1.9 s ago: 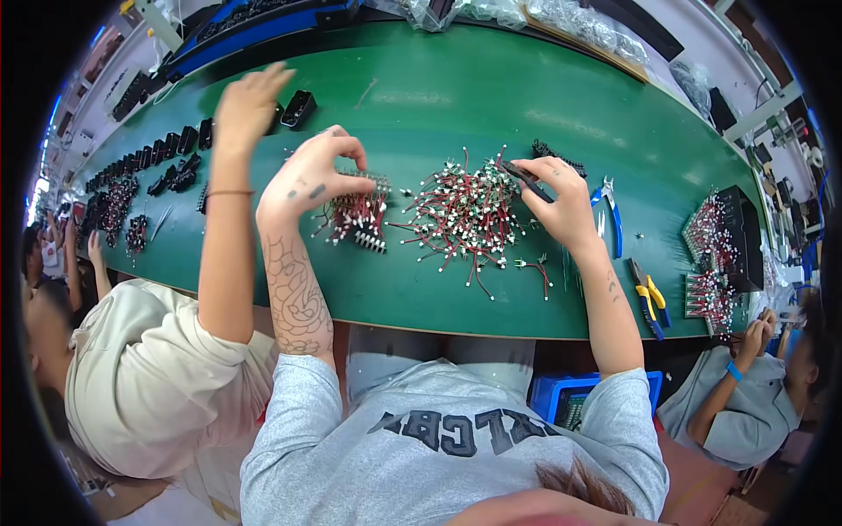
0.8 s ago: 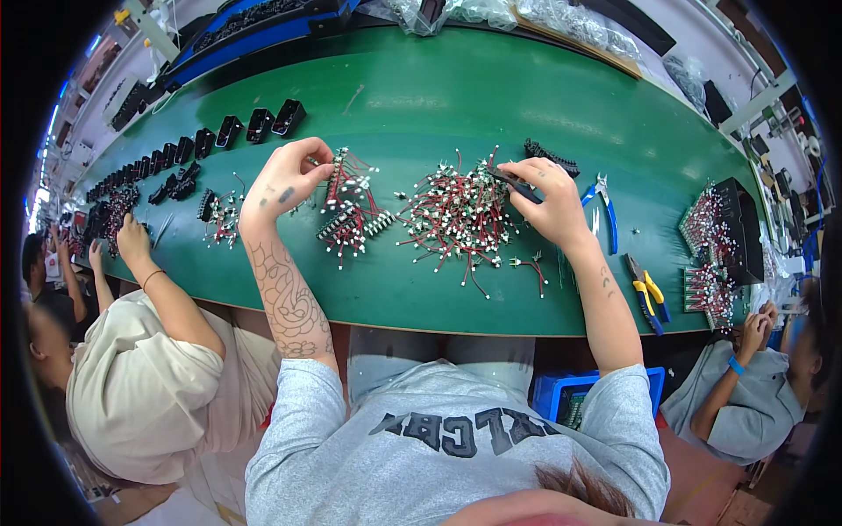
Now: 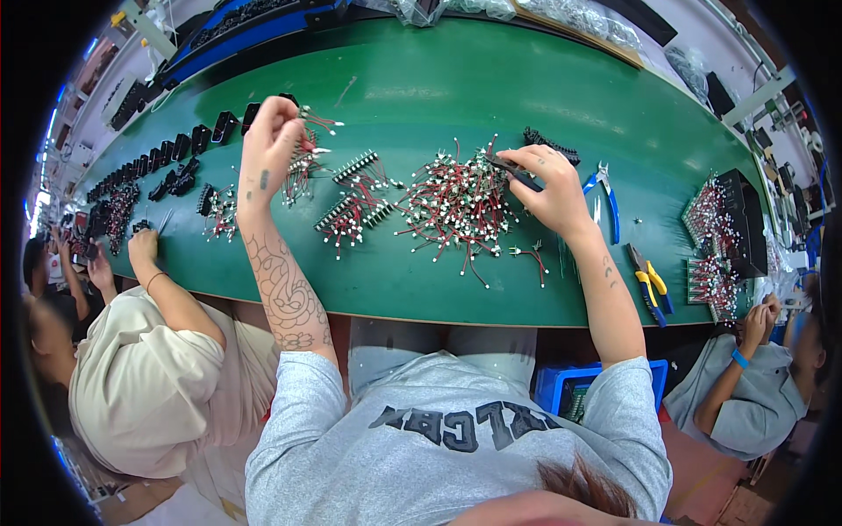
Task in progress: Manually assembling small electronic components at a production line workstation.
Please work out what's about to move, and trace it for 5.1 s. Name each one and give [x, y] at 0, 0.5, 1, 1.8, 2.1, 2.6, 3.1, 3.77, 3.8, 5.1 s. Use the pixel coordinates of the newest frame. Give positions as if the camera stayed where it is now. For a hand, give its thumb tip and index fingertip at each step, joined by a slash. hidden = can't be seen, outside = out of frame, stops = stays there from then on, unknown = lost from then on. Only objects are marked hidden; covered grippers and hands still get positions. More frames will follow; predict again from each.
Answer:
black-handled cutting pliers: [516, 172] [511, 178] [515, 175] [504, 188] [504, 190] [502, 188] [505, 188] [495, 176] [495, 176] [503, 183]
circuit board strip with red wires: [301, 121] [351, 195] [358, 128] [457, 182] [456, 184] [457, 181] [458, 179] [461, 167] [461, 167] [463, 177]
circuit board strip with red wires: [378, 213] [359, 231] [352, 202] stops
circuit board strip with red wires: [333, 214] [322, 226] [304, 214] stops
left hand: [307, 129]/[313, 118] [362, 209]/[356, 186] [350, 122]/[353, 125] [463, 179]/[464, 189] [462, 179]/[464, 190] [460, 178]/[465, 192] [461, 175]/[464, 190] [458, 167]/[462, 176] [458, 166]/[462, 176] [464, 182]/[468, 175]
right hand: [517, 183]/[503, 158] [515, 183]/[500, 160] [512, 181]/[501, 159] [510, 193]/[497, 171] [503, 199]/[493, 184] [499, 201]/[488, 200] [502, 200]/[493, 196] [504, 181]/[498, 156] [504, 181]/[497, 156] [509, 190]/[497, 165]

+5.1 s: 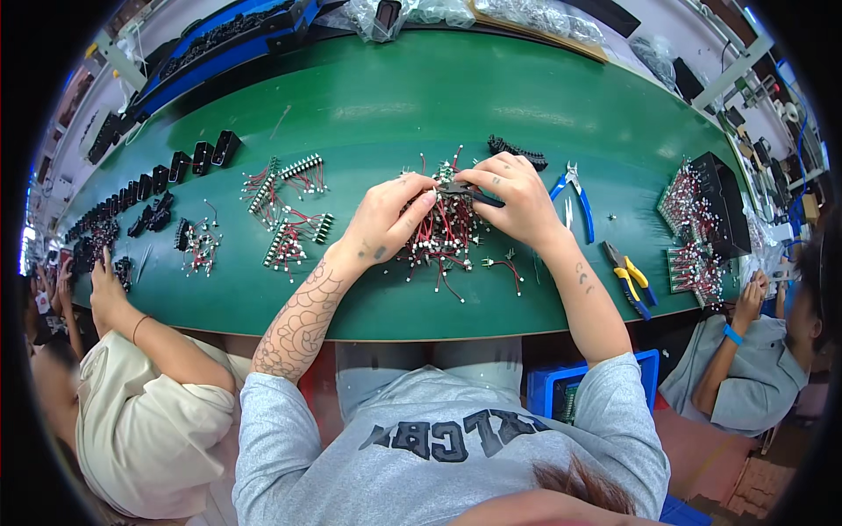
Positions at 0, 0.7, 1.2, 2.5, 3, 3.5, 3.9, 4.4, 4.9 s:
black-handled cutting pliers: [471, 195] [472, 204] [474, 212] [476, 192] [474, 192] [474, 192] [474, 193] [473, 196] [472, 200]
circuit board strip with red wires: [429, 193] [430, 204] [429, 216] [421, 188] [419, 184] [420, 186] [421, 186] [415, 192] [417, 196]
left hand: [431, 198]/[434, 191] [431, 206]/[435, 203] [433, 220]/[438, 217] [420, 184]/[428, 181] [421, 180]/[427, 177] [421, 181]/[428, 181] [421, 182]/[429, 183] [426, 190]/[431, 188] [427, 199]/[431, 194]
right hand: [477, 200]/[463, 177] [477, 213]/[463, 193] [479, 227]/[459, 210] [479, 211]/[461, 184] [476, 197]/[464, 174] unknown

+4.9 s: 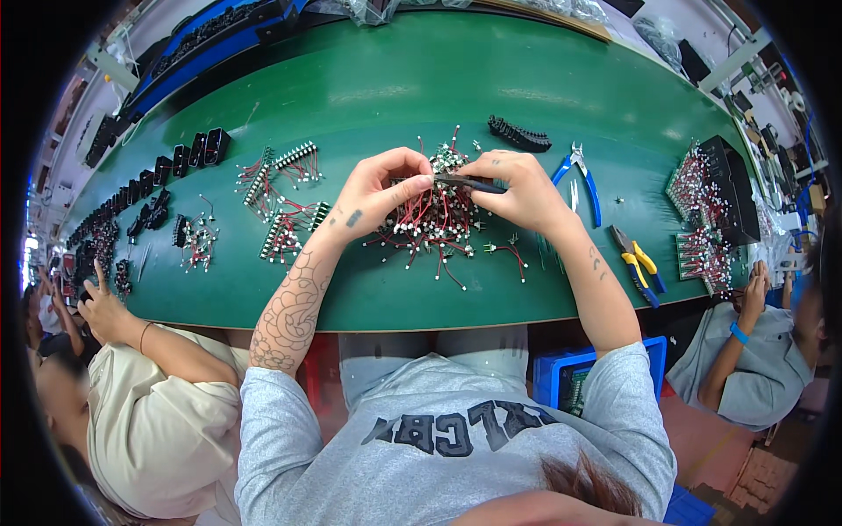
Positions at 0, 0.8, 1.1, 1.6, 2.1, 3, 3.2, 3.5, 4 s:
left hand: [425, 183]/[429, 178] [419, 165]/[421, 161] [421, 169]/[424, 167] [424, 174]/[426, 172] [428, 180]/[430, 179] [423, 169]/[425, 172] stops
right hand: [478, 196]/[462, 176] [479, 177]/[465, 151] [479, 183]/[461, 157] [479, 188]/[461, 164] [473, 208]/[456, 199] [475, 196]/[457, 177] [475, 196]/[456, 177] [471, 193]/[454, 173] [476, 186]/[462, 162]

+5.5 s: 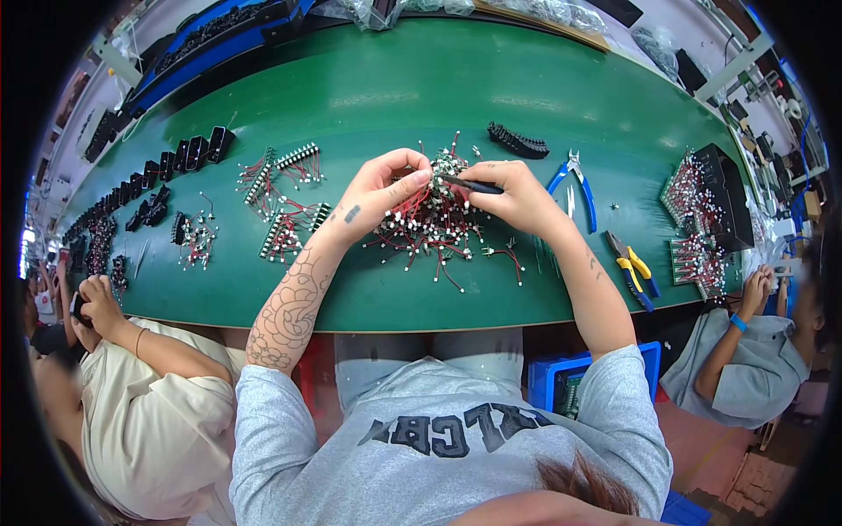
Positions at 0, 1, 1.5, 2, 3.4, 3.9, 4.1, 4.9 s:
circuit board strip with red wires: [420, 175] [419, 175] [423, 183] [420, 176] [418, 176] [424, 182] [425, 182] [424, 193]
left hand: [426, 173]/[429, 176] [426, 175]/[426, 175] [425, 179]/[429, 181] [424, 173]/[426, 172] [426, 178]/[427, 176] [430, 186]/[429, 181] [430, 186]/[429, 181] [425, 196]/[427, 191]
right hand: [474, 201]/[459, 183] [475, 191]/[463, 171] [477, 207]/[454, 187] [475, 191]/[460, 168] [477, 190]/[462, 166] [476, 195]/[461, 174] [475, 194]/[462, 175] [474, 209]/[457, 191]

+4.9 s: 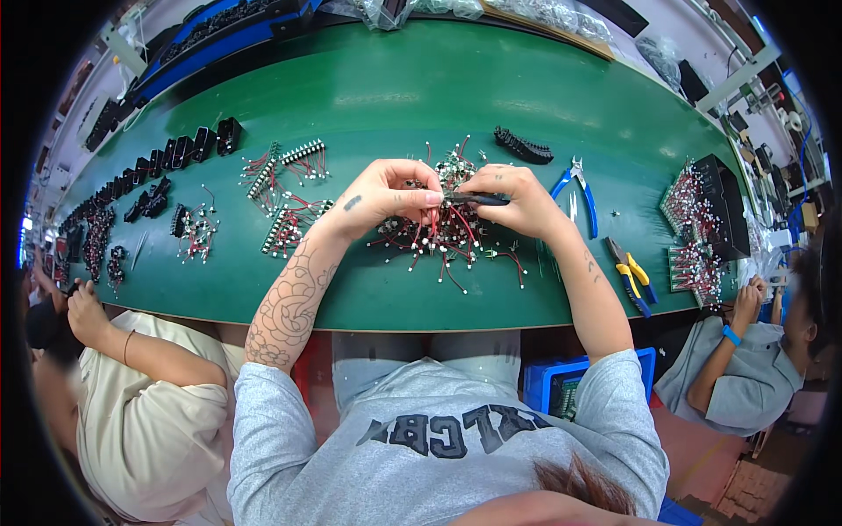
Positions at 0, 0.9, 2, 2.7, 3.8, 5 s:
black-handled cutting pliers: [479, 199] [479, 188] [482, 187] [491, 175] [484, 186] [478, 185]
circuit board strip with red wires: [432, 193] [432, 179] [437, 185] [434, 173] hidden [438, 181]
left hand: [432, 197]/[434, 192] [434, 184]/[434, 176] [437, 191]/[440, 181] [431, 177]/[434, 170] unknown
right hand: [480, 212]/[463, 193] [485, 195]/[468, 170] [489, 196]/[470, 174] [490, 193]/[473, 169] stops

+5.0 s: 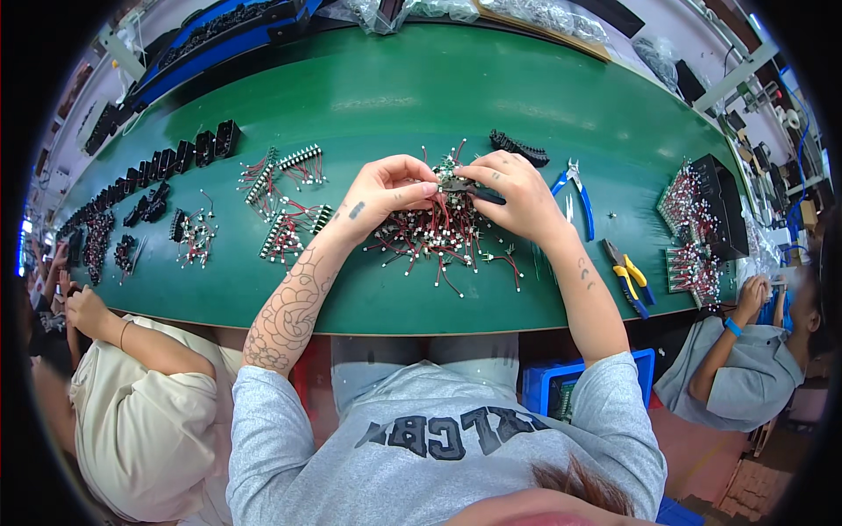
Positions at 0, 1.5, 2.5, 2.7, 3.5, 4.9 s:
black-handled cutting pliers: [474, 189] [481, 196] [482, 186] [478, 186] [474, 193] [486, 172]
circuit board strip with red wires: [299, 156] [299, 156] [299, 156] [299, 156] [299, 156] [360, 127]
left hand: [429, 189]/[429, 181] [433, 187]/[434, 181] [427, 173]/[430, 168] [430, 177]/[432, 172] [432, 182]/[436, 179] [356, 130]/[355, 119]
right hand: [479, 196]/[464, 172] [478, 208]/[464, 192] [483, 190]/[469, 165] [480, 193]/[466, 168] [475, 204]/[467, 188] [493, 180]/[479, 152]

